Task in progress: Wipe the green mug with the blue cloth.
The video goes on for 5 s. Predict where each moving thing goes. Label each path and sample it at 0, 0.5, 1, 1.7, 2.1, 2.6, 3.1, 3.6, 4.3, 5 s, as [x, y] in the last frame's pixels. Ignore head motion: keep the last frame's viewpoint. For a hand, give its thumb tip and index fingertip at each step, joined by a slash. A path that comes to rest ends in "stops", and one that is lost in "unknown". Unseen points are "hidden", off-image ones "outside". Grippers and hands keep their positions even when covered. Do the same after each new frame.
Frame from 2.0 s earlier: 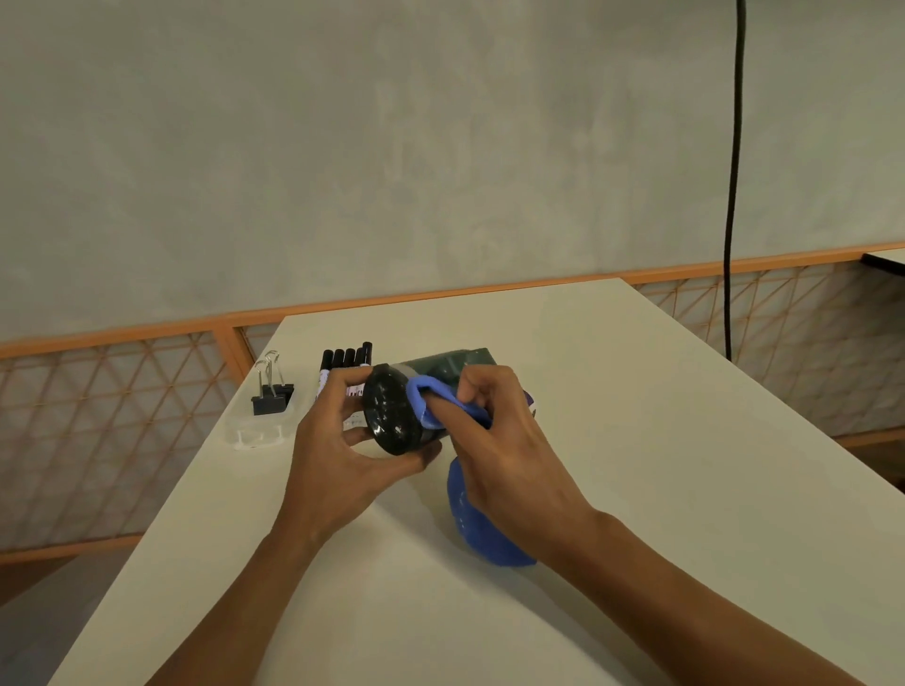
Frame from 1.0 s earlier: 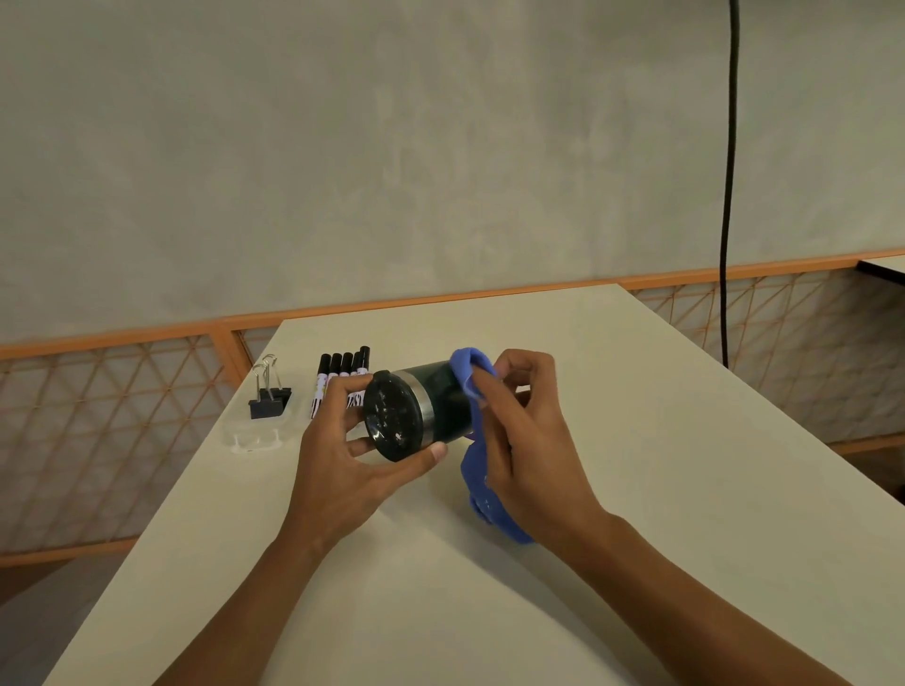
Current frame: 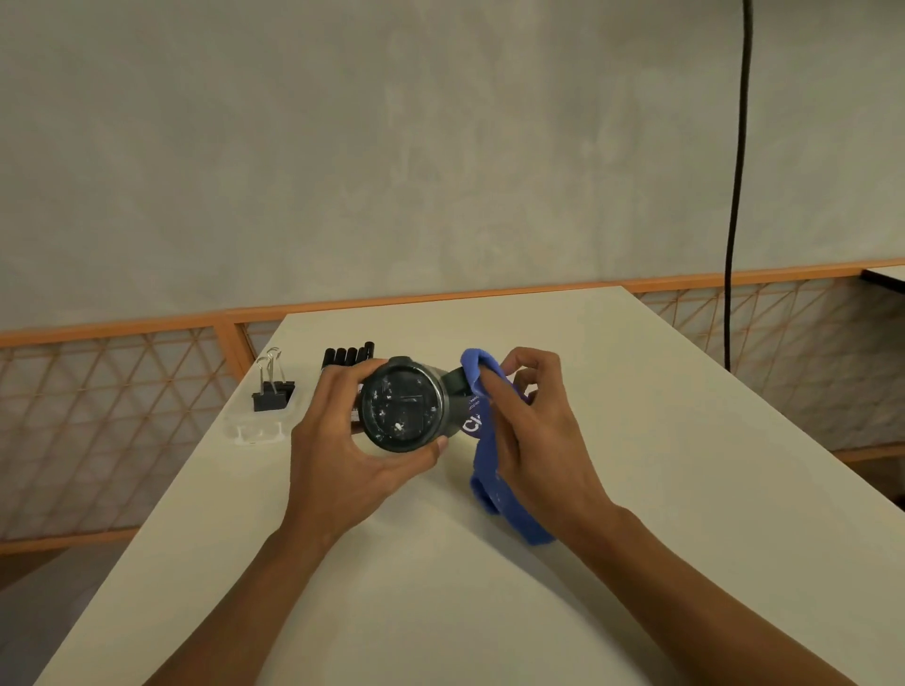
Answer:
green mug with lid: [413, 403] [400, 402] [407, 392] [426, 398] [427, 400] [426, 396] [409, 395] [406, 422] [393, 448] [383, 423]
blue cloth: [488, 453] [485, 450] [483, 447] [480, 473] [479, 468] [474, 466] [479, 477] [471, 407] [462, 413] [481, 465]
left hand: [443, 445]/[392, 366] [434, 437]/[379, 359] [433, 429]/[372, 359] [440, 438]/[391, 367] [442, 435]/[395, 371] [444, 429]/[395, 369] [425, 418]/[370, 361] [418, 417]/[371, 370] [411, 407]/[372, 372] [377, 390]/[356, 356]

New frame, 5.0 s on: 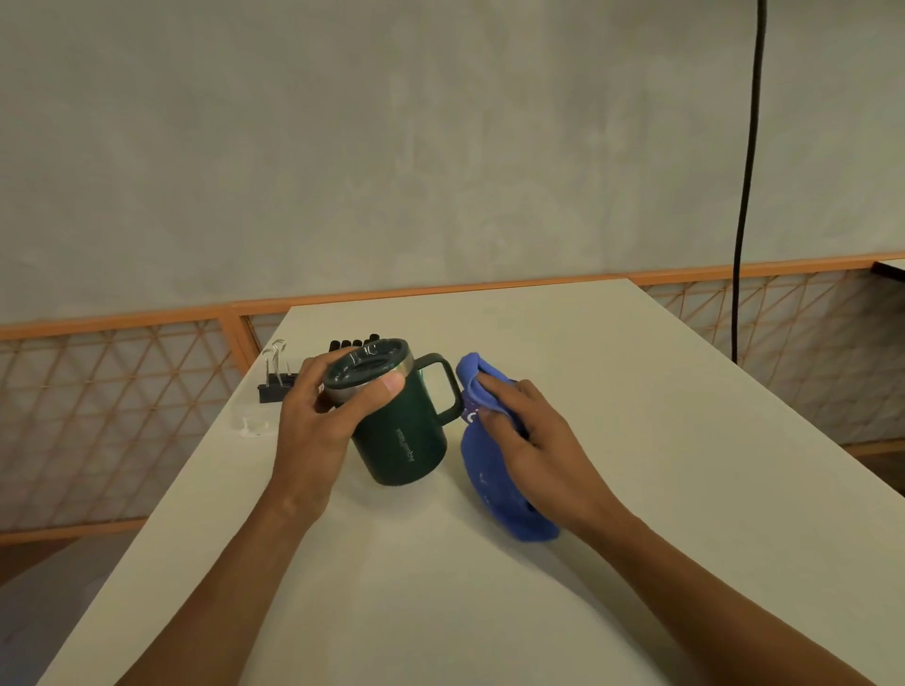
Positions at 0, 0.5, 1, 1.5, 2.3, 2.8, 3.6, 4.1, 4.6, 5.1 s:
green mug with lid: [389, 414] [397, 402] [379, 394] [415, 392] [414, 391] [411, 380] [402, 388] [406, 402] [428, 402] [459, 425]
blue cloth: [486, 457] [485, 469] [469, 464] [494, 459] [499, 458] [524, 456] [503, 470] [491, 488] [508, 462] [535, 456]
left hand: [383, 381]/[362, 347] [378, 374]/[369, 348] [360, 367]/[348, 345] [364, 368]/[385, 350] [370, 363]/[384, 361] [373, 390]/[376, 363] [420, 451]/[381, 364] [402, 453]/[379, 374] [407, 451]/[373, 377] [437, 490]/[428, 390]
right hand: [490, 406]/[471, 378] [478, 403]/[472, 442] [467, 423]/[456, 454] [465, 414]/[481, 362] [484, 416]/[470, 383] [522, 397]/[508, 364] [498, 425]/[468, 396] [475, 435]/[450, 399] [481, 414]/[482, 375] [492, 424]/[498, 376]

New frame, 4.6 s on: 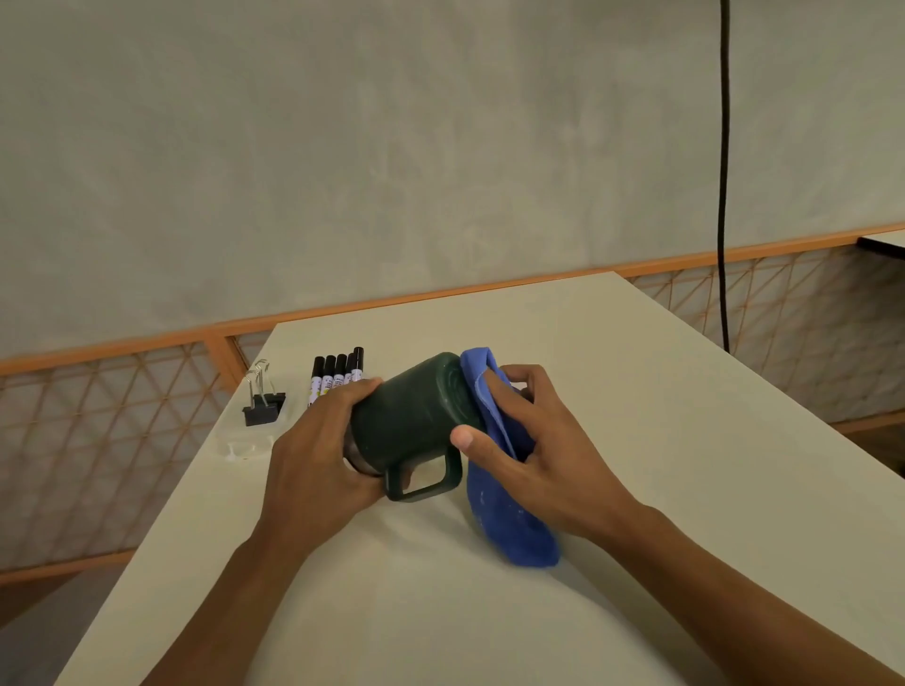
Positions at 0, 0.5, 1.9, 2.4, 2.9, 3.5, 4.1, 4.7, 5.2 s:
green mug with lid: [412, 416] [443, 439] [426, 440] [399, 412] [386, 402] [411, 418] [410, 430] [430, 425] [425, 426]
blue cloth: [495, 474] [522, 466] [500, 468] [480, 452] [499, 470] [489, 471] [507, 472] [522, 453] [525, 455]
left hand: [396, 466]/[356, 393] [425, 507]/[412, 403] [430, 485]/[404, 399] [410, 464]/[368, 386] [407, 460]/[355, 370] [426, 468]/[382, 372] [449, 479]/[396, 358] [441, 444]/[389, 366] [398, 416]/[393, 464]
right hand: [462, 427]/[464, 385] [475, 435]/[480, 385] [483, 406]/[448, 376] [509, 434]/[446, 434] [494, 415]/[472, 394] [492, 399]/[479, 379] [502, 391]/[494, 372] [514, 396]/[521, 352] [518, 399]/[521, 358]

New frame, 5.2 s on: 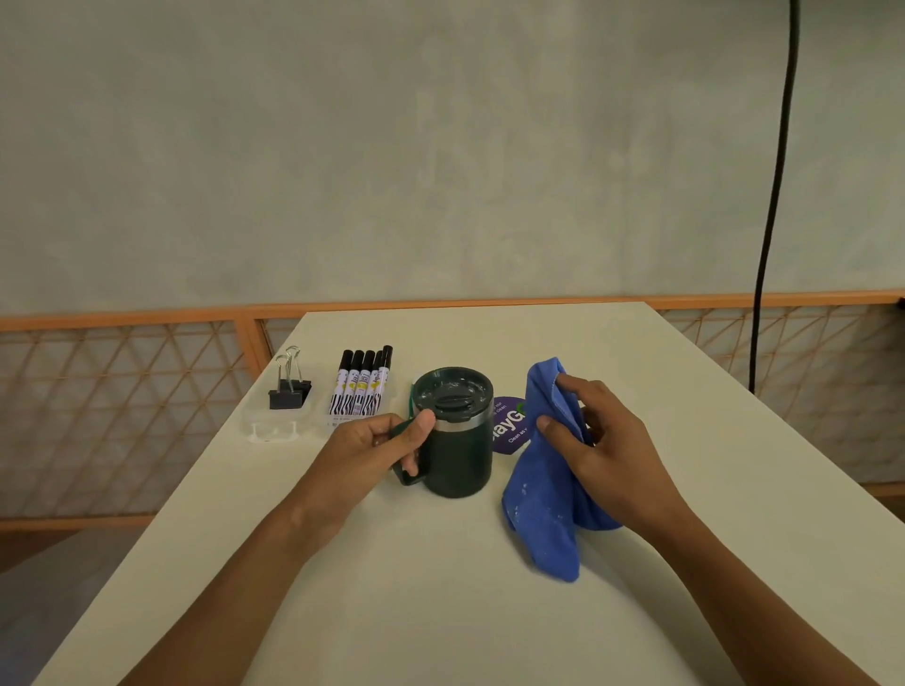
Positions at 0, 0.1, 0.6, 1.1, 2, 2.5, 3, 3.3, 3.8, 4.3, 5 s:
green mug with lid: [452, 431] [452, 430] [470, 418] [462, 419] [461, 415] [461, 423] [462, 419] [454, 417] [447, 424] stops
blue cloth: [547, 474] [548, 474] [537, 490] [506, 449] [517, 447] [507, 458] [532, 433] [531, 411] [530, 409] [527, 410] [505, 442]
left hand: [428, 418]/[415, 465] [418, 408]/[405, 460] [433, 427]/[430, 445] [429, 428]/[426, 443] [427, 421]/[420, 445] [432, 431]/[424, 449] [425, 426]/[417, 444] [420, 419]/[415, 439] [419, 420]/[398, 443] stops
right hand: [546, 417]/[553, 377] [546, 417]/[551, 377] [535, 441]/[505, 397] [497, 457]/[466, 422] [547, 469]/[485, 432] [518, 461]/[472, 443] [567, 472]/[509, 433] [584, 442]/[513, 418] [587, 448]/[515, 426] [583, 452]/[510, 429] [537, 468]/[473, 430]

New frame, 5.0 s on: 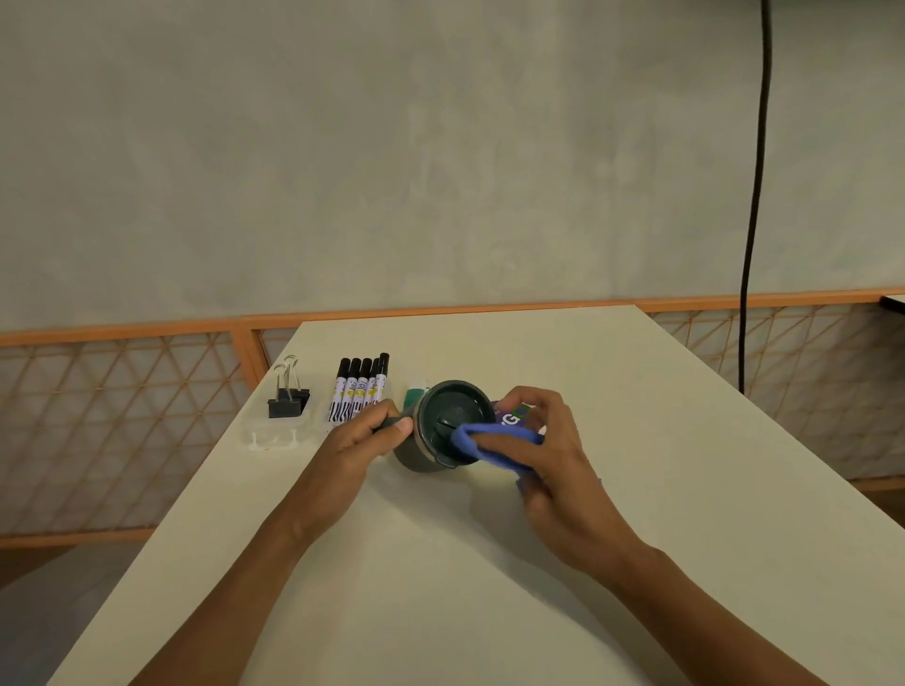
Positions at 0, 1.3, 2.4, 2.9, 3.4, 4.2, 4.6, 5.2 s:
blue cloth: [502, 444] [512, 432] [534, 455] [493, 427] [507, 428] [509, 426] [504, 422] [499, 420]
right hand: [534, 469]/[470, 432] [548, 469]/[478, 442] [557, 451]/[517, 398] [528, 469]/[458, 424] [528, 454]/[482, 406] [522, 450]/[481, 395] [518, 439]/[474, 400] [522, 445]/[462, 403]

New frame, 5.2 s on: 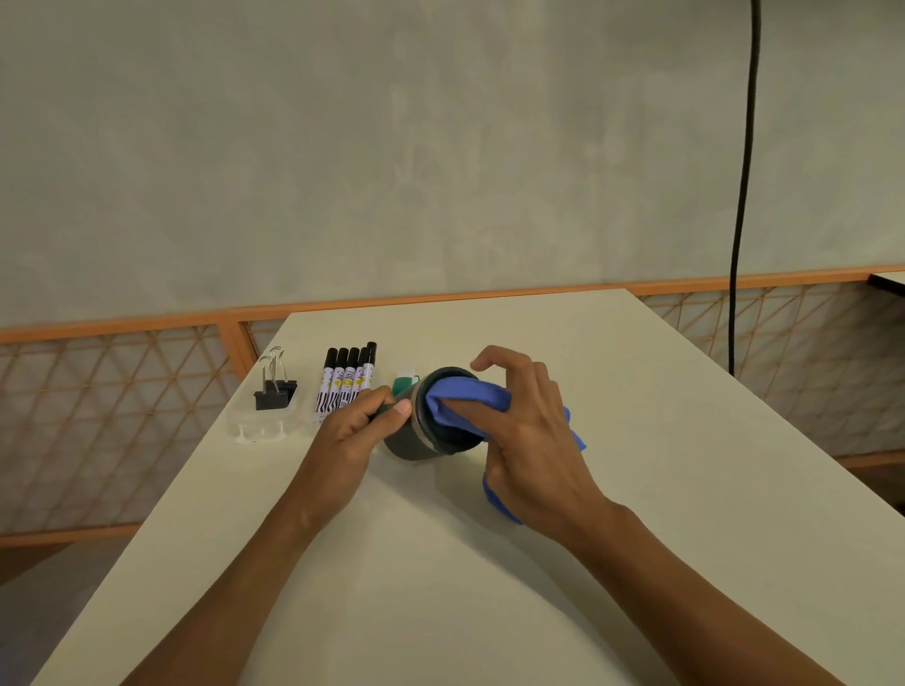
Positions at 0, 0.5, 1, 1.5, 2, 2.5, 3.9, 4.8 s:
blue cloth: [484, 406] [505, 437] [516, 408] [501, 419] [492, 428] [472, 425] [487, 429] [502, 497]
left hand: [407, 405]/[386, 435] [401, 402]/[384, 434] [401, 402]/[386, 436] [399, 395]/[385, 428] [413, 408]/[389, 436] [404, 403]/[382, 433] [382, 403]/[400, 425] [400, 409]/[410, 416]
right hand: [507, 431]/[446, 390] [534, 439]/[466, 414] [538, 429]/[480, 387] [538, 453]/[468, 417] [522, 455]/[471, 449] [502, 460]/[437, 421] [509, 450]/[464, 414] [512, 433]/[501, 466]

